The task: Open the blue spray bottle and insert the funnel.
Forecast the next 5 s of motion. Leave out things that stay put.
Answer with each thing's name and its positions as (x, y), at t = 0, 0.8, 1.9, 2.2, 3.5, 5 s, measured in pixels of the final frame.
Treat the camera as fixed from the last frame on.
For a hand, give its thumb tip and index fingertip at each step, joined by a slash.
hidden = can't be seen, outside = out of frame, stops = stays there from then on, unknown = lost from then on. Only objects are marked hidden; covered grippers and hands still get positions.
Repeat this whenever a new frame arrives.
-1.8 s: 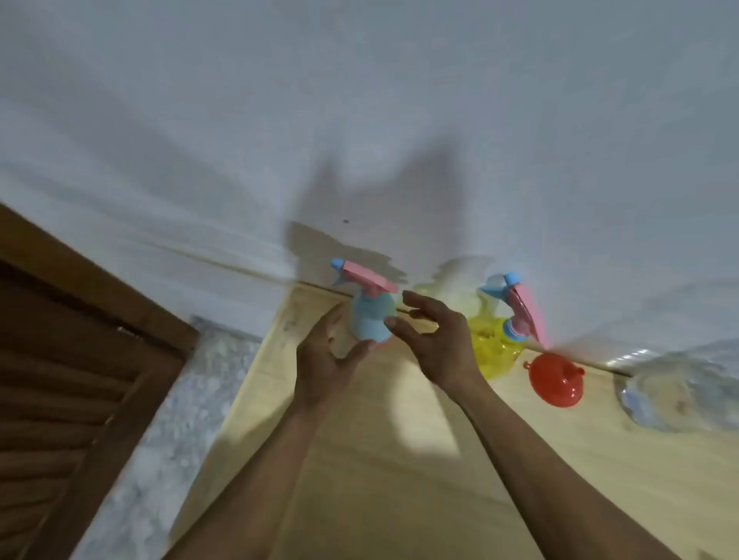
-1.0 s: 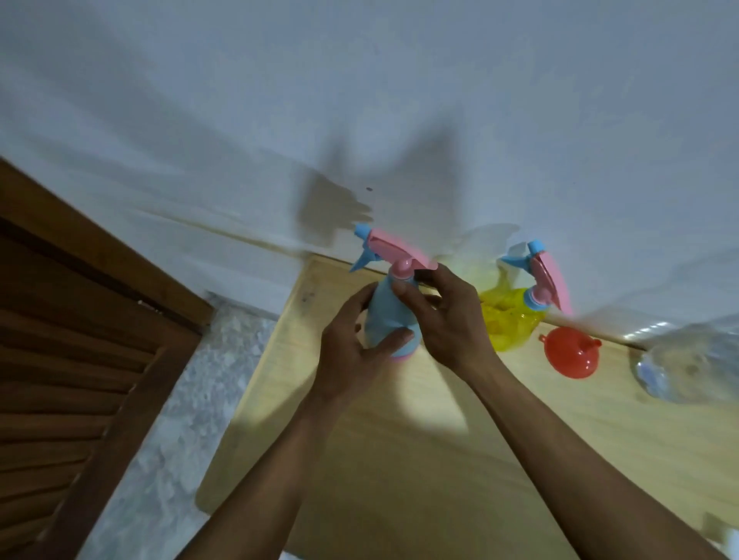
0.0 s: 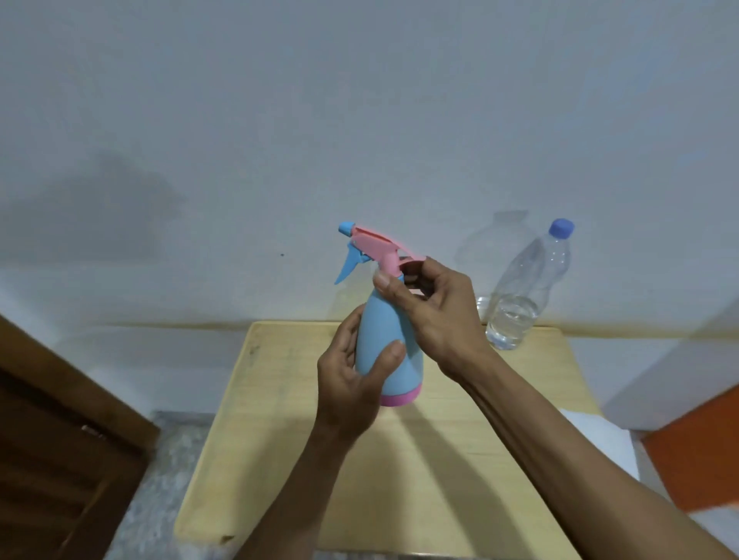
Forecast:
blue spray bottle body with pink base: (388, 344) (404, 394) (346, 373) (321, 383) (366, 409) (368, 407)
pink and blue spray nozzle: (376, 248) (411, 283) (333, 268) (416, 204) (403, 371) (404, 378)
red funnel: (443, 336) (443, 336) (443, 336) (443, 336) (443, 336) (444, 309)
left hand: (398, 343)/(375, 307) (412, 392)/(377, 350) (370, 390)/(337, 332) (337, 407)/(312, 353) (383, 422)/(360, 387) (384, 424)/(361, 389)
right hand: (379, 275)/(386, 272) (397, 318)/(397, 306) (333, 311)/(349, 291) (396, 244)/(392, 247) (408, 376)/(417, 383) (428, 315)/(448, 291)

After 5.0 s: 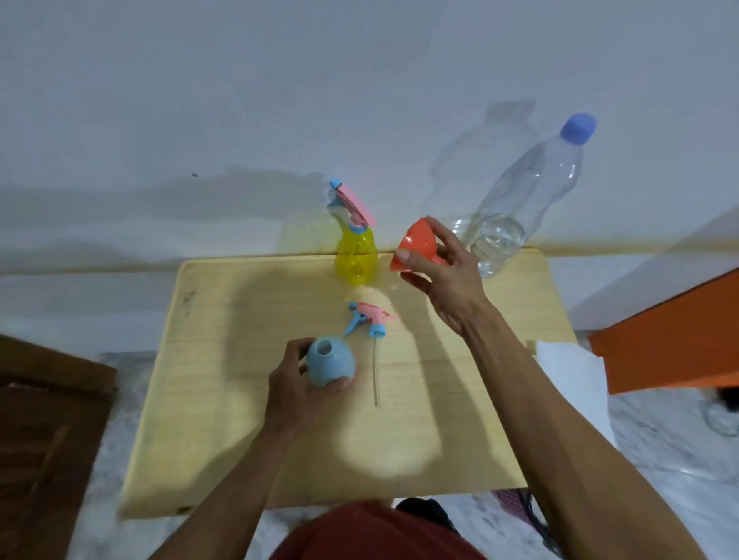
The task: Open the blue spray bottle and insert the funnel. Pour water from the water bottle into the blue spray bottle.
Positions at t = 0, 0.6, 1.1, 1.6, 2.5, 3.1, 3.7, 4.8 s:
red funnel: (417, 246) (345, 294) (319, 328) (319, 342) stops
clear plastic water bottle: (525, 202) (525, 202) (525, 202) (525, 202) (525, 202) (539, 186) (535, 257) (496, 392)
blue bottle cap: (578, 128) (578, 128) (578, 128) (578, 128) (578, 128) (578, 124) (591, 185) (560, 353)
left hand: (349, 383)/(319, 346) (348, 385)/(318, 348) (347, 385)/(316, 346) (339, 403)/(299, 349) (507, 305)/(468, 267) (567, 196)/(516, 167) (561, 266)/(515, 226) (538, 415)/(484, 372)
right hand: (398, 258)/(423, 222) (340, 313)/(364, 271) (313, 365)/(341, 311) (335, 388)/(348, 328) (610, 203)/(625, 190) (566, 132)/(572, 111) (569, 193)/(576, 171) (539, 367)/(539, 339)

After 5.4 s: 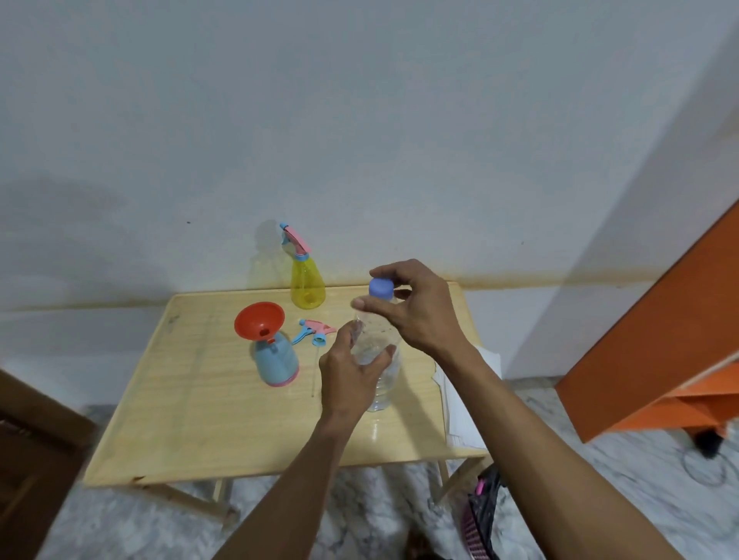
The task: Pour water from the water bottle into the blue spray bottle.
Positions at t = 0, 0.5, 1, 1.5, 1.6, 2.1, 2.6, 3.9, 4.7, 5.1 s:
clear plastic water bottle: (376, 348) (377, 345) (370, 338) (373, 337) (374, 337) (376, 341) (381, 341) (350, 291) (362, 314) (365, 312)
blue bottle cap: (381, 288) (382, 283) (427, 258) (413, 376) stops
left hand: (391, 345)/(360, 325) (393, 343)/(360, 322) (383, 342)/(351, 323) (392, 340)/(359, 321) (393, 342)/(359, 321) (395, 346)/(356, 321) (289, 332)/(252, 319) (281, 322)/(243, 302) (279, 328)/(251, 304) (279, 328)/(251, 302)
right hand: (356, 299)/(372, 275) (361, 292)/(380, 274) (421, 265)/(425, 243) (419, 374)/(411, 368) (417, 373)/(411, 368) (399, 375)/(410, 326) (346, 350)/(405, 301) (315, 297)/(299, 233) (331, 328)/(301, 278) (332, 328)/(299, 282)

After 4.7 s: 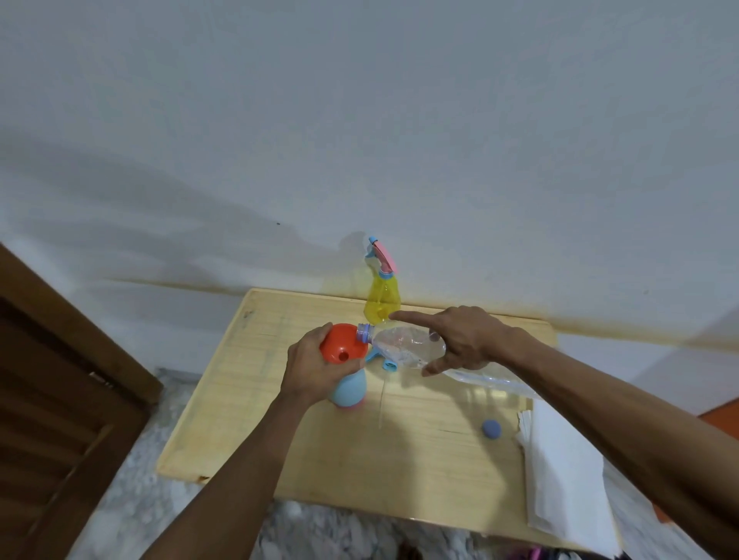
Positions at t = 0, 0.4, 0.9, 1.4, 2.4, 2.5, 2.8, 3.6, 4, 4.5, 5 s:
red funnel: (343, 344) (342, 344) (342, 344) (343, 344) (344, 345) (344, 345) (343, 344) (341, 344) (338, 342) (334, 338) (409, 351)
clear plastic water bottle: (450, 354) (452, 353) (456, 353) (457, 352) (468, 360) (469, 364) (477, 370) (494, 370) stops
left hand: (364, 361)/(335, 326) (363, 361)/(335, 325) (363, 363)/(341, 331) (364, 362)/(340, 330) (365, 365)/(331, 325) (365, 364)/(333, 326) (365, 365)/(337, 330) (366, 362)/(328, 326) (362, 359)/(324, 329) (359, 351)/(315, 328) (427, 350)/(391, 336)
right hand: (418, 371)/(393, 309) (419, 371)/(390, 312) (420, 369)/(388, 310) (421, 368)/(390, 309) (442, 362)/(501, 309) (444, 367)/(502, 316) (452, 373)/(514, 324) (467, 378)/(537, 326) (470, 380)/(539, 330) (471, 381)/(539, 331) (468, 380)/(532, 330)

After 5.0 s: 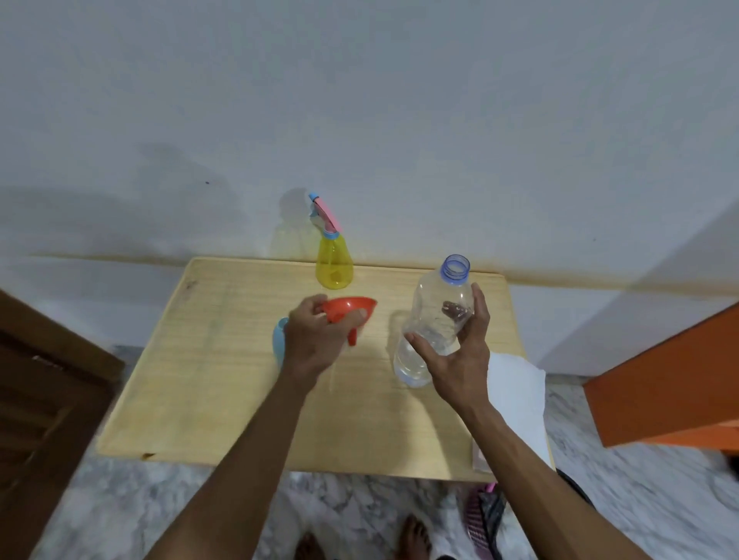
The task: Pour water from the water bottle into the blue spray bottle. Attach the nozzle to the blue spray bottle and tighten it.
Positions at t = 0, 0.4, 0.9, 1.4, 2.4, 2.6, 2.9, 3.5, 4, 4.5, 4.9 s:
blue spray bottle body with pink base: (282, 341) (282, 341) (282, 341) (282, 341) (281, 335) (264, 321) (226, 301) (149, 306) (125, 304) (139, 295) (142, 282)
pink and blue spray nozzle: (339, 315) (339, 315) (339, 315) (339, 315) (328, 294) (318, 263) (294, 146) (125, 63) (142, 182) (130, 176) (129, 152)
red funnel: (349, 313) (373, 356) (365, 359) stops
left hand: (364, 311)/(330, 298) (388, 346)/(355, 345) (390, 361)/(345, 339) (270, 368)/(245, 348) (297, 345)/(274, 318) (278, 332)/(260, 303) (236, 311)/(229, 272) (148, 311)/(155, 253) (105, 286)/(130, 243) (121, 275)/(141, 238) (120, 255)/(140, 221)
right hand: (407, 338)/(470, 284) (407, 337)/(471, 286) (404, 346)/(485, 293) (346, 348)/(348, 339) (326, 305)/(343, 298) (313, 278)/(332, 260) (273, 168)/(296, 131) (96, 111)/(121, 40) (117, 213)/(112, 166) (112, 204)/(121, 166) (117, 200)/(170, 154)

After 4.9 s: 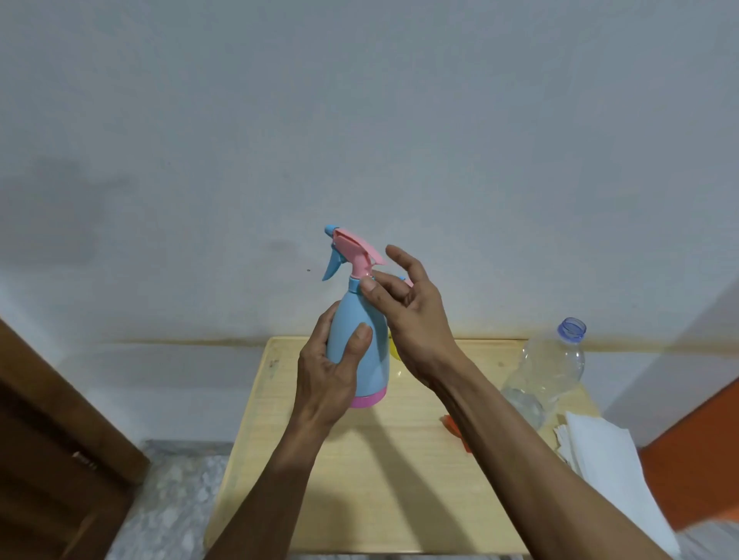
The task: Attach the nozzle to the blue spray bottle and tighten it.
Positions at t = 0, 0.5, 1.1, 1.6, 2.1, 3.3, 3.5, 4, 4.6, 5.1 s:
blue spray bottle body with pink base: (359, 346) (363, 341) (365, 340) (365, 340) (362, 342) (399, 416) (454, 491) outside outside outside
pink and blue spray nozzle: (352, 249) (366, 246) (378, 245) (358, 249) (355, 249) (402, 296) (450, 350) (590, 549) outside outside
left hand: (364, 324)/(352, 299) (363, 312)/(356, 291) (361, 310)/(356, 291) (361, 312)/(359, 295) (358, 313)/(359, 296) (412, 401)/(396, 361) (471, 482)/(439, 421) outside outside outside
right hand: (360, 283)/(382, 250) (370, 277)/(359, 277) (367, 275)/(356, 277) (369, 275)/(362, 265) (362, 275)/(362, 248) (373, 316)/(373, 320) (431, 370)/(414, 367) outside outside outside

